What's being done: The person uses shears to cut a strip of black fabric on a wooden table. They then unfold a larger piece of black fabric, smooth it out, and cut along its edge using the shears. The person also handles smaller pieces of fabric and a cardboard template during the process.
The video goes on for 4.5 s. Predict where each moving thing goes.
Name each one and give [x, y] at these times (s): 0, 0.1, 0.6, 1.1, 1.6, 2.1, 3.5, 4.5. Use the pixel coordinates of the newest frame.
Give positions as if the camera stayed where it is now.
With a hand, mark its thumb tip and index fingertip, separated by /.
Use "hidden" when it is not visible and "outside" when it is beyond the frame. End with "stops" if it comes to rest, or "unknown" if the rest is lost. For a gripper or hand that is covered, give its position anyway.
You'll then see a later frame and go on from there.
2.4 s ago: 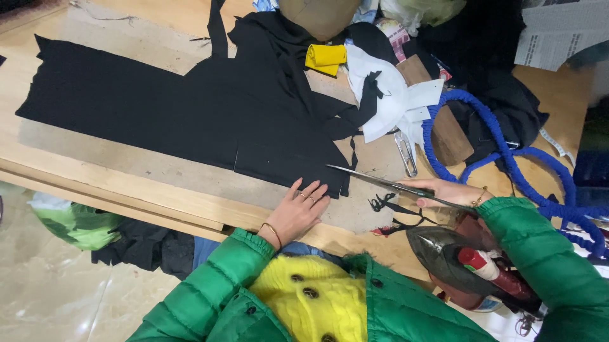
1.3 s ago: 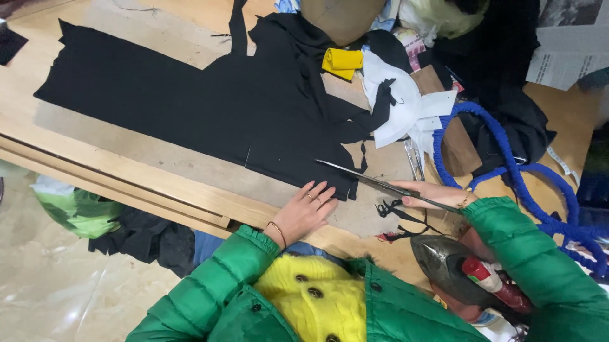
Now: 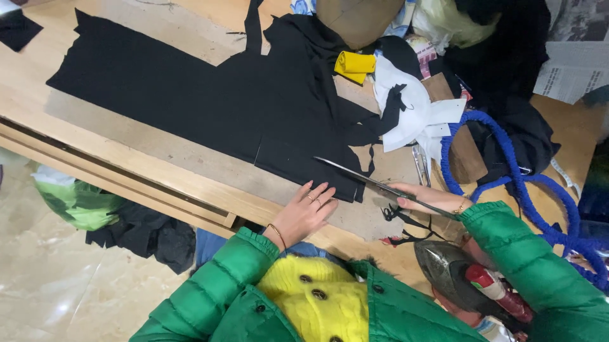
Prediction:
large tailor's shears: [388, 188] [384, 188] [380, 187] [373, 183] [364, 180] [350, 175] [340, 171] [337, 169]
left hand: [326, 223]/[336, 202] [325, 224]/[336, 203] [324, 223]/[334, 203] [320, 223]/[329, 204] [314, 221]/[322, 203] [308, 219]/[314, 201] [284, 186]/[270, 159] [282, 187]/[270, 161]
right hand: [391, 196]/[384, 186] [387, 194]/[379, 186] [386, 197]/[380, 188] [375, 190]/[369, 187] [367, 189]/[365, 184] [353, 186]/[352, 184] [342, 180]/[346, 185] [340, 177]/[346, 184]

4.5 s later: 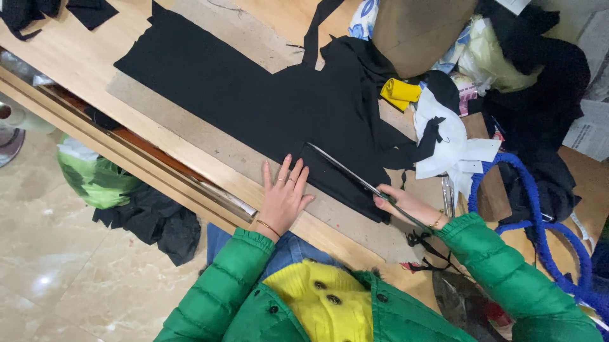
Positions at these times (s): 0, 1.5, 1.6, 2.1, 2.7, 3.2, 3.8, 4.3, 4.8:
large tailor's shears: [369, 187] [281, 197] [272, 196] [287, 203] [298, 194] [283, 195] [264, 205] [415, 201] [418, 184]
small folded black fabric piece: [341, 185] [175, 156] [143, 134] [75, 32] [80, 24] outside outside stops
left hand: [316, 197]/[308, 169] [151, 126]/[159, 125] [112, 104]/[120, 103] [15, 12]/[8, 11] [88, 37]/[49, 13] outside [210, 87]/[217, 70] [62, 38]/[63, 34] [77, 10]/outside
right hand: [373, 196]/[375, 203] [280, 225]/[264, 220] [266, 223]/[256, 217] [278, 223]/[271, 220] [292, 216]/[282, 214] [274, 219]/[264, 215] [249, 216]/[243, 214] [381, 200]/[407, 217] [391, 195]/[409, 198]

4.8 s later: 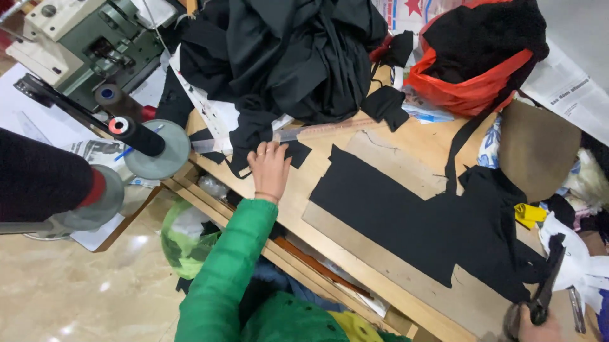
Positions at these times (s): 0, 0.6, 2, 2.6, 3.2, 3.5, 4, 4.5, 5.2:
large tailor's shears: [545, 290] [548, 283] [541, 305] stops
long black fabric strip: [250, 135] [260, 135] [388, 263] [431, 213] [404, 209] [404, 205] [405, 207] [411, 208] [415, 241]
left hand: [290, 158]/[285, 148] [263, 114]/[262, 115] [374, 234]/[374, 232] [406, 189]/[404, 183] [374, 197]/[375, 196] [381, 184]/[380, 180] [380, 181]/[380, 168] [389, 181]/[385, 175] [394, 208]/[396, 194]
right hand: [524, 303]/[543, 307] [526, 284]/[544, 285] [443, 295]/[445, 291] [471, 239]/[471, 235] [436, 231]/[442, 224] [434, 229]/[439, 230] [445, 229]/[457, 228] [448, 230]/[453, 233] [465, 264]/[472, 267]

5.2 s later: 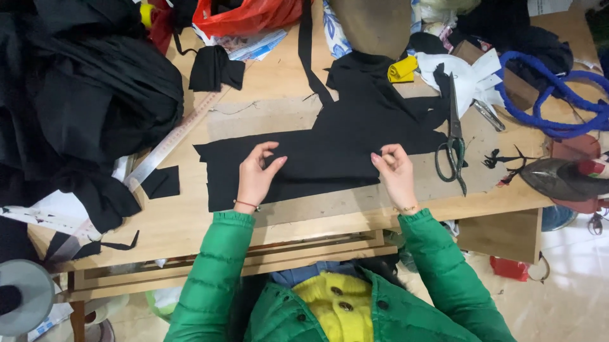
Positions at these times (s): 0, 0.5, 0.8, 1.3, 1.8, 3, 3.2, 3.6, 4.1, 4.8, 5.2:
long black fabric strip: [325, 169] [329, 206] [324, 183] stops
left hand: [284, 160]/[276, 146] [289, 204]/[286, 196] [289, 179]/[283, 171] [285, 188]/[274, 174] [281, 187]/[269, 177] [277, 193]/[266, 178] [276, 191]/[266, 179] [279, 192]/[266, 180] [279, 193]/[265, 180] [280, 198]/[269, 182] [286, 201]/[286, 191]
right hand: [374, 156]/[380, 154] [378, 197]/[381, 189] [366, 169]/[371, 161] [367, 167]/[372, 160] [366, 172]/[370, 163] [373, 169]/[376, 161] [383, 168]/[383, 160] [378, 171]/[380, 161] [375, 170]/[378, 162] [391, 169]/[391, 164] [455, 165]/[466, 160]

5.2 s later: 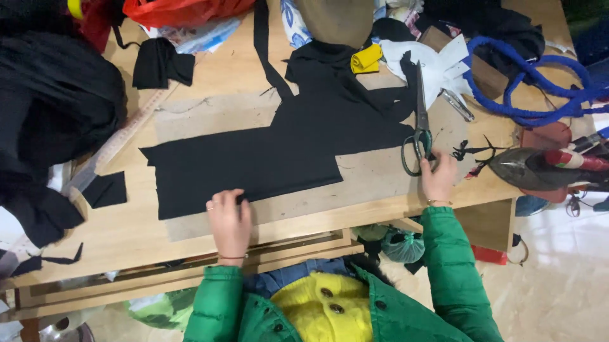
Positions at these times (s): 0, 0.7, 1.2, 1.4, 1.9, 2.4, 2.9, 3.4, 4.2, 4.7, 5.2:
left hand: [243, 202]/[242, 192] [330, 223]/[331, 218] [327, 224]/[326, 212] [328, 225]/[326, 212] [337, 191]/[324, 170] [338, 194]/[325, 177] [324, 184]/[322, 178] stops
right hand: [423, 157]/[433, 151] [383, 156]/[384, 145] [330, 166]/[332, 155] [330, 163]/[331, 155] [338, 161]/[336, 155] [336, 163]/[334, 156] [335, 163]/[334, 158] [334, 161]/[334, 159] [331, 158]/[334, 156] [336, 154]/[334, 150] [340, 160]/[335, 156]

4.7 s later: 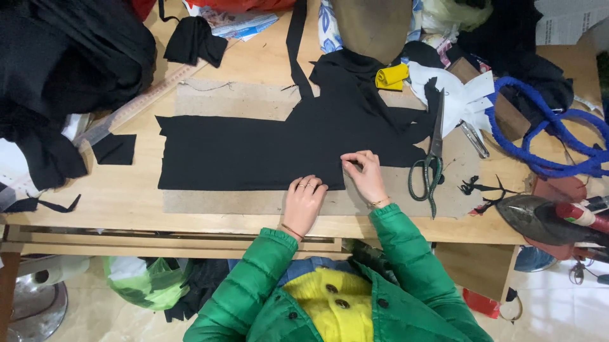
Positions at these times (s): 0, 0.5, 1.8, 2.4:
left hand: [326, 191]/[325, 188] [327, 189]/[326, 187] [255, 211]/[242, 186] [297, 219]/[295, 193]
right hand: [344, 163]/[343, 159] [346, 170]/[342, 165] [375, 176]/[377, 173] [427, 181]/[450, 168]

